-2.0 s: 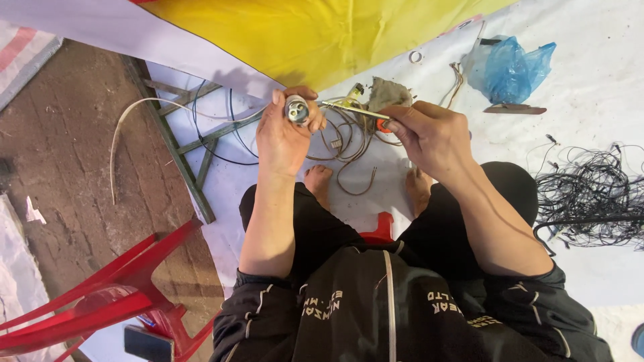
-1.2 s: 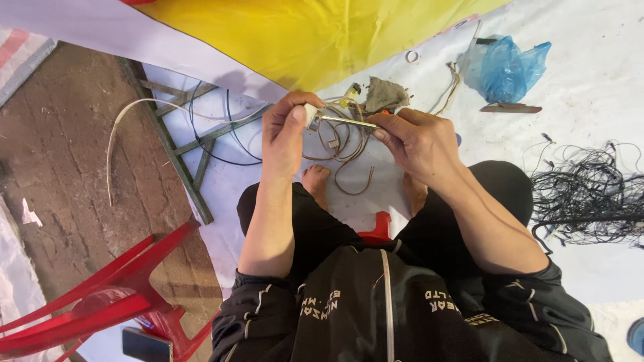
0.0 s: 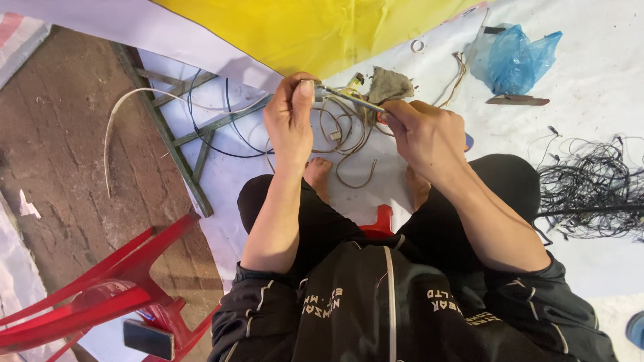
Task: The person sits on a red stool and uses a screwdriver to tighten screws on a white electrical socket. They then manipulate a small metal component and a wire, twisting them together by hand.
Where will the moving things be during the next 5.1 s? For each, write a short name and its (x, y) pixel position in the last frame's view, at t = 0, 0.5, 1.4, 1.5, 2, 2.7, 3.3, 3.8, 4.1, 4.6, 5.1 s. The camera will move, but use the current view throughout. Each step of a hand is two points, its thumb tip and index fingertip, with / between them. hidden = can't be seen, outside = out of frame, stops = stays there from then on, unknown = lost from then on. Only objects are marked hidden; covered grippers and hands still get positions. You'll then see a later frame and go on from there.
white round lamp socket: (314, 93) (299, 98) (294, 96) (296, 97) (308, 97) (307, 91) (305, 86) (347, 93) (372, 109) (369, 105) (363, 103)
blue-handled screwdriver: (384, 111) (388, 108) (388, 128) (391, 123) (382, 128) (379, 129) (390, 111) (413, 86) (407, 83) (408, 95) (428, 89)
left hand: (305, 83)/(316, 81) (274, 85)/(302, 83) (273, 88)/(294, 70) (273, 88)/(295, 78) (287, 90)/(308, 84) (289, 84)/(311, 75) (285, 83)/(303, 68) (338, 98)/(347, 80) (367, 114)/(371, 91) (368, 115)/(371, 91) (347, 88)/(369, 114)
right hand: (388, 113)/(385, 112) (389, 108)/(386, 104) (389, 135)/(394, 140) (391, 130)/(394, 135) (384, 132)/(392, 139) (380, 133)/(390, 142) (387, 115)/(396, 129) (382, 107)/(380, 102) (377, 103)/(379, 108) (384, 103)/(383, 111) (388, 107)/(389, 94)

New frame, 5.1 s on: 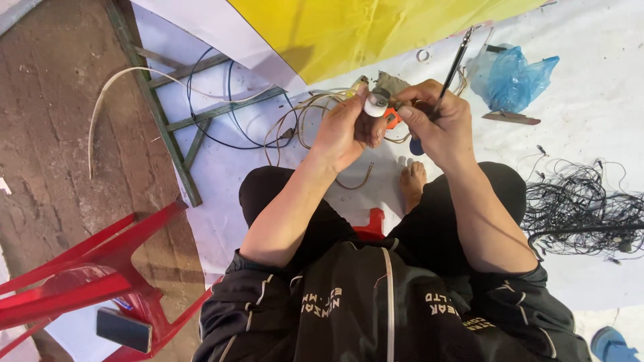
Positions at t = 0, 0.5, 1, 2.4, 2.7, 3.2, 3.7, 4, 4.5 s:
white round lamp socket: (376, 103) (389, 107) (372, 99) (364, 97) (350, 89) (348, 89) (355, 94) (361, 103) (343, 100)
blue-handled screwdriver: (442, 95) (443, 96) (467, 85) (435, 84) (405, 122) (400, 126) (398, 128) (407, 129) (428, 109)
left hand: (362, 86)/(381, 114) (394, 111)/(402, 102) (368, 108)/(380, 91) (380, 109)/(367, 76) (364, 96)/(350, 67) (354, 89)/(347, 66) (355, 97)/(358, 72) (369, 106)/(364, 81) (356, 109)/(348, 73)
right hand: (401, 108)/(403, 96) (397, 109)/(402, 114) (422, 102)/(425, 97) (414, 103)/(413, 95) (399, 131)/(396, 130) (397, 135)/(392, 123) (393, 135)/(391, 121) (401, 139)/(395, 125) (422, 121)/(416, 119)

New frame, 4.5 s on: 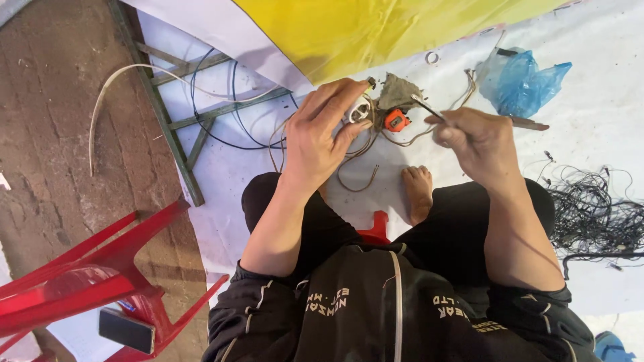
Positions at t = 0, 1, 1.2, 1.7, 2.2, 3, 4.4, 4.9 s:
white round lamp socket: (358, 110) (367, 109) (375, 119) (384, 123) (391, 132) (402, 145) (340, 117) (326, 125)
blue-handled screwdriver: (443, 119) (415, 137) (408, 148) (444, 124) (438, 142) (463, 155) (397, 148) (402, 145)
left hand: (372, 119)/(364, 83) (374, 121)/(376, 88) (384, 125)/(384, 93) (396, 130)/(393, 102) (406, 138)/(401, 112) (412, 158)/(418, 124) (318, 95)/(351, 105) (308, 97)/(335, 104)
right hand: (437, 131)/(429, 128) (411, 142)/(403, 130) (409, 150)/(403, 141) (400, 138)/(403, 126) (403, 132)/(403, 133) (414, 147)/(416, 137) (388, 149)/(378, 133) (398, 146)/(387, 132)

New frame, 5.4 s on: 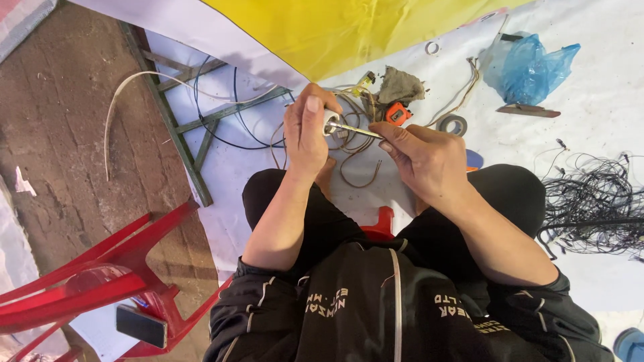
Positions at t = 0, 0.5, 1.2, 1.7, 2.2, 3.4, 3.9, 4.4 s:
white round lamp socket: (329, 123) (335, 117) (318, 116) (325, 119) (324, 119) (341, 95) (343, 107) (358, 136)
blue-handled screwdriver: (394, 141) (398, 136) (387, 139) (391, 142) (388, 138) (407, 113) (636, 103) (460, 120)
beige electrical cord with metal terminals: (351, 126) (351, 126) (351, 126) (351, 126) (351, 126) (351, 126) (351, 126) (373, 118)
left hand: (307, 94)/(339, 109) (322, 93)/(343, 109) (302, 90)/(328, 109) (312, 95)/(336, 110) (312, 96)/(336, 109) (328, 99)/(351, 82) (328, 105)/(345, 95) (355, 121)/(360, 120)
right hand: (385, 140)/(375, 127) (397, 133)/(392, 130) (380, 141)/(373, 126) (382, 139)/(369, 130) (379, 138)/(369, 127) (387, 127)/(388, 118) (623, 82)/(604, 76) (451, 110)/(451, 117)

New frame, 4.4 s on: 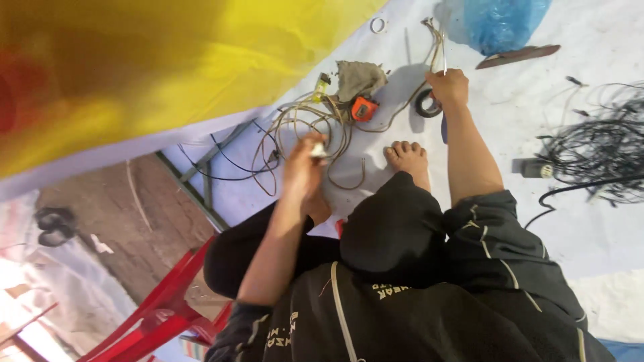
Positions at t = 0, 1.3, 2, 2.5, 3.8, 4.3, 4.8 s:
blue-handled screwdriver: (445, 85) (406, 166) (322, 198) (321, 175) (337, 154) (321, 176) (326, 155)
beige electrical cord with metal terminals: (332, 126) (265, 240) (225, 235) (251, 203) (256, 205) (246, 211) (254, 211)
left hand: (311, 138)/(316, 135) (293, 188)/(315, 195) (269, 218)/(270, 236) (277, 202)/(275, 220) (286, 199)/(283, 206) (286, 197)/(287, 210) (301, 196)/(302, 190)
right hand: (430, 78)/(434, 85) (345, 167)/(343, 143) (291, 186)/(305, 190) (285, 192)/(282, 181) (298, 146)/(324, 168) (281, 195)/(281, 169) (291, 154)/(300, 153)

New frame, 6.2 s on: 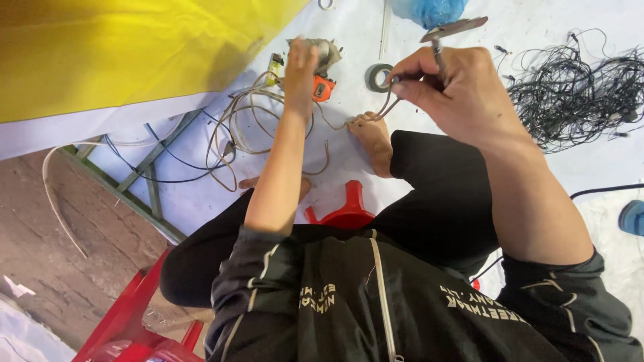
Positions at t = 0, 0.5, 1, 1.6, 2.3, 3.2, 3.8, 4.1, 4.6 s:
blue-handled screwdriver: (441, 68) (379, 55) (339, 89) stops
beige electrical cord with metal terminals: (337, 123) (271, 142) (231, 131) (235, 148) (241, 152) (237, 154) (230, 160) stops
left hand: (320, 48)/(313, 34) (274, 167)/(284, 167) (250, 142)/(255, 146) (257, 167)/(256, 175) (272, 171)/(268, 176) (269, 172)/(267, 185) (272, 179)/(266, 191) (278, 184)/(276, 192) (272, 180)/(274, 184)
right hand: (397, 85)/(391, 83) (366, 11)/(367, 20) (321, 73)/(327, 57) (277, 160)/(276, 149) (285, 168)/(282, 159) (282, 170)/(288, 158) (278, 178)/(280, 169) (300, 177)/(300, 178) (291, 175)/(293, 165)

